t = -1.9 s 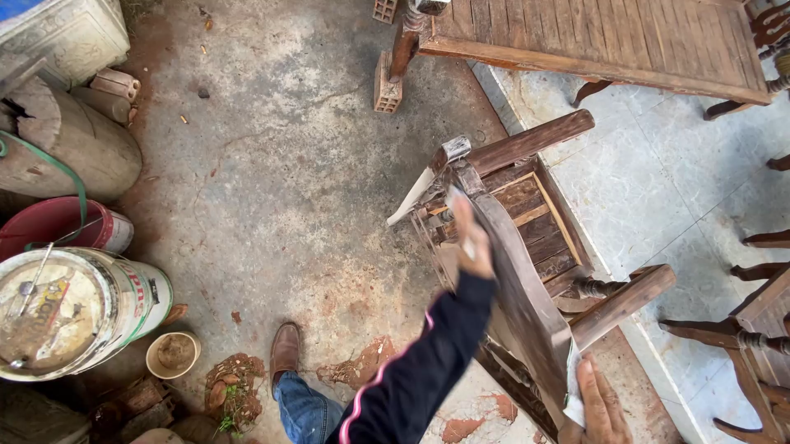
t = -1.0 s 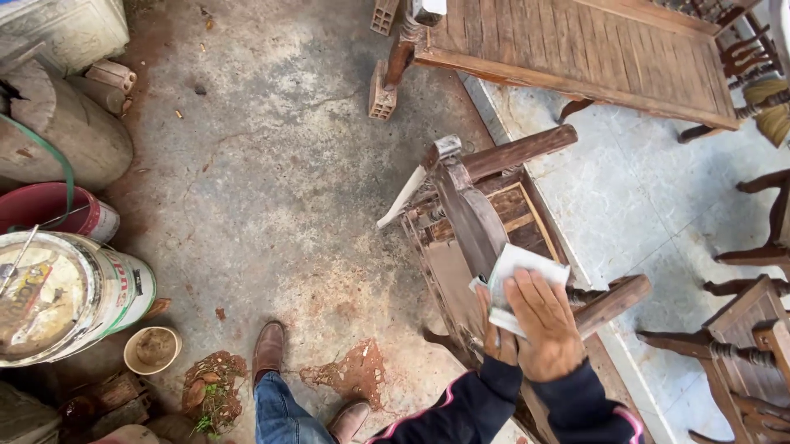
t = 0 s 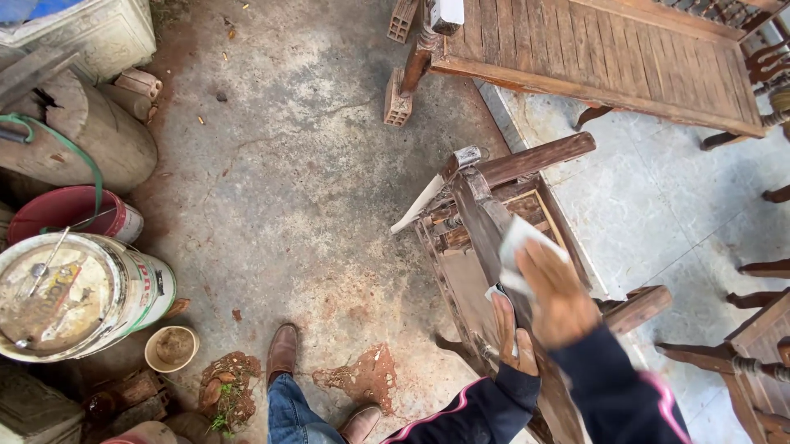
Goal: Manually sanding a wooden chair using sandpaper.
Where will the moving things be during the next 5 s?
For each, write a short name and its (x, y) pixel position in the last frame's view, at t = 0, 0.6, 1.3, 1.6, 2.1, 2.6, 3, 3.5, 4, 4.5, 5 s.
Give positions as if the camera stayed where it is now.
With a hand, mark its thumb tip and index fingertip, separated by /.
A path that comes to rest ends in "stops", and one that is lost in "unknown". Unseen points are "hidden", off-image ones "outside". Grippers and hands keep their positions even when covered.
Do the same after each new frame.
folded white sandpaper sheet: (495, 295) (495, 290) (491, 292) (486, 286) (490, 277) (490, 280) (493, 272) (482, 265) (536, 228) (524, 230) (520, 229)
folded white sandpaper sheet: (531, 253) (534, 259) (538, 278) (522, 246) (512, 211) (498, 197) (599, 397) (582, 355) (599, 340) (591, 351) (586, 359)
left hand: (520, 330)/(502, 301) (522, 323)/(503, 293) (515, 322)/(518, 294) (517, 317)/(498, 286) (515, 310)/(496, 283) (516, 306)/(497, 278) (513, 304)/(493, 272) (492, 285)/(480, 257) (539, 262)/(555, 231) (511, 266)/(546, 241) (503, 267)/(544, 244)
right hand: (534, 282)/(523, 250) (538, 285)/(536, 251) (531, 315)/(533, 268) (511, 286)/(517, 245) (509, 243)/(507, 208) (492, 220)/(490, 193) (584, 437)/(590, 396) (557, 387)/(576, 342) (575, 363)/(594, 330) (580, 374)/(595, 341) (568, 381)/(579, 344)

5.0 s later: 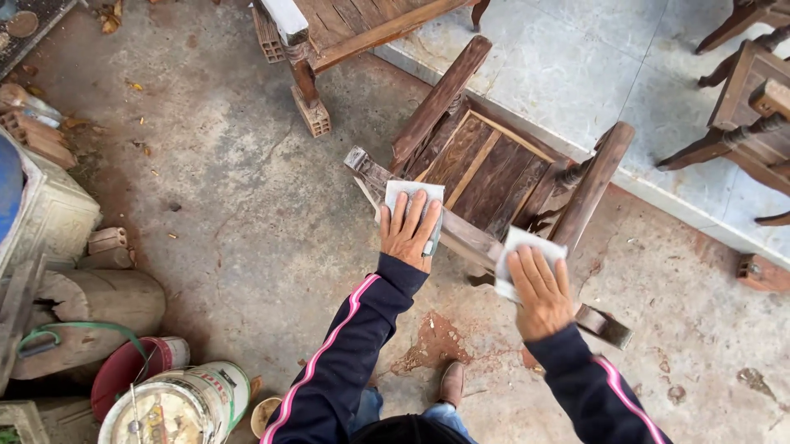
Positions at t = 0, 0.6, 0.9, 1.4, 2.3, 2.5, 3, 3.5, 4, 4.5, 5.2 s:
folded white sandpaper sheet: (415, 203) (411, 205) (410, 204) (408, 203) (397, 203) (396, 204) (393, 210) (392, 207) (394, 207) (393, 209) (396, 213)
folded white sandpaper sheet: (530, 260) (499, 242) (571, 303) (569, 296) (551, 292) (528, 278) (544, 296) (561, 303) (562, 304) (546, 290) (527, 295)
left hand: (428, 237)/(436, 204) (424, 245)/(434, 206) (426, 235)/(433, 206) (425, 236)/(429, 204) (419, 229)/(419, 198) (419, 232)/(418, 201) (416, 231)/(413, 201) (413, 235)/(414, 203) (415, 230)/(414, 199) (411, 235)/(413, 200) (411, 246)/(416, 206)
right hand: (531, 284)/(515, 255) (505, 266)/(503, 230) (557, 323)/(567, 295) (554, 308)/(566, 289) (546, 311)/(533, 278) (534, 300)/(521, 271) (556, 319)/(537, 290) (565, 322)/(552, 299) (568, 326)/(553, 299) (561, 312)/(540, 284) (528, 322)/(513, 293)

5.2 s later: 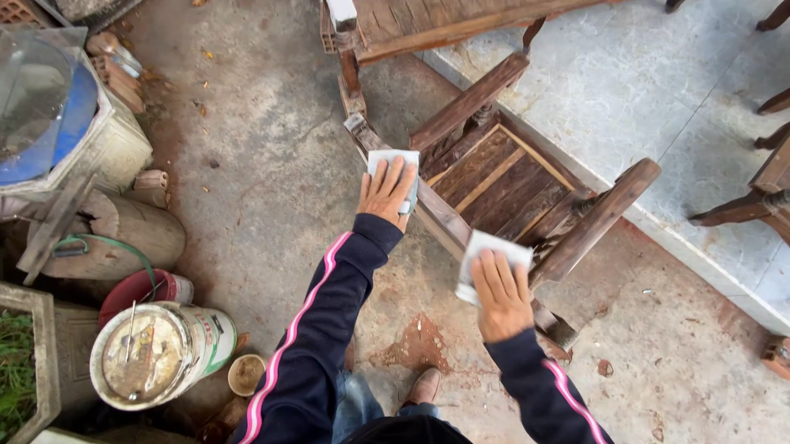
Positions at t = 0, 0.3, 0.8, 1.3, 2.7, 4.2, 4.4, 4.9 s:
folded white sandpaper sheet: (394, 171) (393, 172) (398, 177) (401, 178) (394, 178) (379, 165) (378, 165) (355, 117)
folded white sandpaper sheet: (494, 265) (473, 236) (463, 254) (484, 270) (496, 293) (416, 176) (446, 207) (441, 191)
left hand: (404, 206)/(411, 166) (404, 205)/(412, 170) (399, 213)/(418, 180) (396, 220)/(419, 188) (394, 220)/(413, 184) (386, 194)/(393, 161) (388, 194)/(392, 159) (358, 141)/(356, 102)
right hand: (491, 292)/(480, 259) (470, 259)/(461, 227) (454, 281)/(460, 245) (467, 294)/(477, 256) (472, 309)/(489, 281) (399, 203)/(403, 173) (434, 232)/(425, 202) (433, 225)/(425, 188)

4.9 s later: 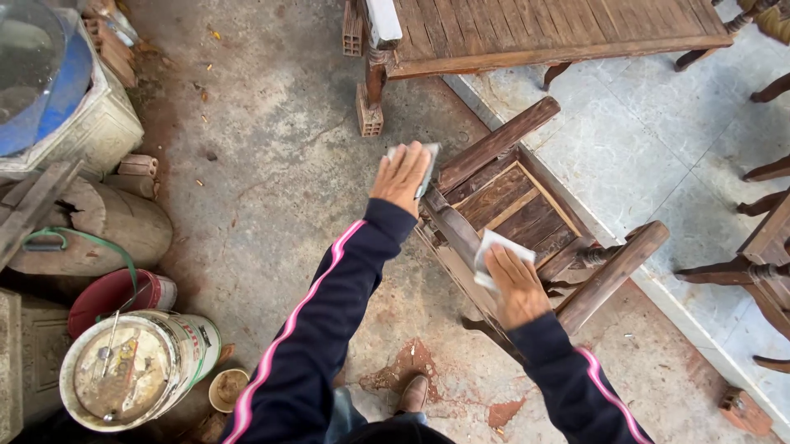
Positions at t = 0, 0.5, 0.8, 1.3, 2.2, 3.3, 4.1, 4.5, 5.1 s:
folded white sandpaper sheet: (504, 259) (485, 235) (477, 233) (488, 251) (487, 240) (520, 286) (503, 255) (455, 205) (513, 263)
left hand: (411, 186)/(419, 149) (421, 194)/(431, 162) (418, 191)/(431, 165) (418, 189)/(430, 163) (416, 189)/(430, 161) (420, 198)/(429, 158) (411, 188)/(426, 156) stops
right hand: (490, 291)/(488, 255) (480, 260)/(473, 229) (459, 255)/(461, 224) (483, 277)/(474, 242) (490, 267)/(480, 235) (509, 308)/(500, 275) (500, 282)/(489, 250) (449, 228)/(444, 199) (516, 287)/(504, 255)

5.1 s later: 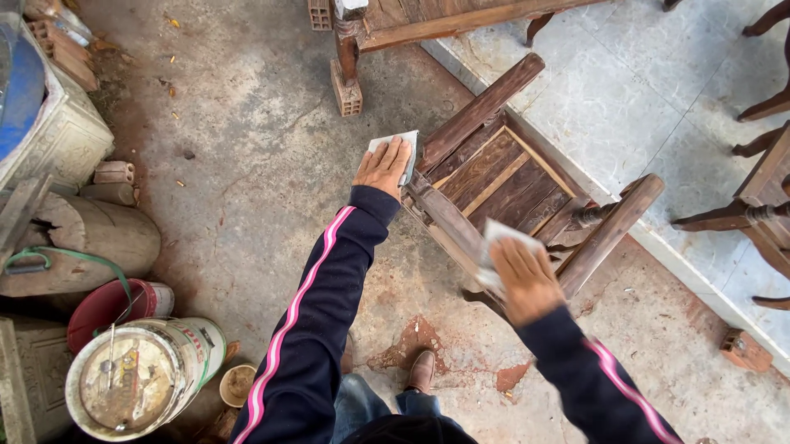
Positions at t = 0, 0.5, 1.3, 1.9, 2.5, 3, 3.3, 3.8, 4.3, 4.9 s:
folded white sandpaper sheet: (394, 152) (393, 152) (394, 149) (405, 178) (474, 223) (519, 253) (481, 218) (504, 242) (482, 230) (476, 229)
folded white sandpaper sheet: (509, 253) (489, 243) (526, 276) (581, 345) (593, 347) (602, 349) (605, 353) (606, 353) (556, 291) (583, 319)
left hand: (396, 179)/(406, 140) (401, 185)/(402, 140) (395, 175)/(407, 142) (418, 205)/(424, 174) (491, 257)/(505, 230) (540, 279)/(540, 259) (495, 243)/(505, 225) (522, 274)/(523, 249) (486, 265)/(504, 234) (485, 260)/(501, 232)
right hand: (514, 277)/(499, 245) (490, 268)/(471, 233) (523, 304)/(507, 270) (588, 367)/(586, 338) (598, 350)/(606, 325) (604, 351)/(614, 327) (608, 354)/(618, 331) (607, 354)/(618, 328) (566, 316)/(567, 280) (574, 338)/(571, 308)

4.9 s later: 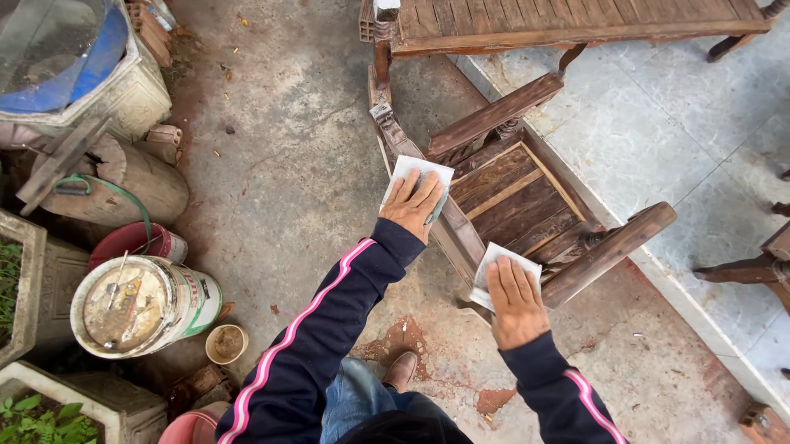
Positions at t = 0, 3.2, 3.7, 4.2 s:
folded white sandpaper sheet: (421, 181) (373, 189) (409, 235) (390, 208)
left hand: (428, 215)/(441, 185) (390, 209)/(385, 193) (423, 248)/(417, 235) (418, 240)/(403, 219)

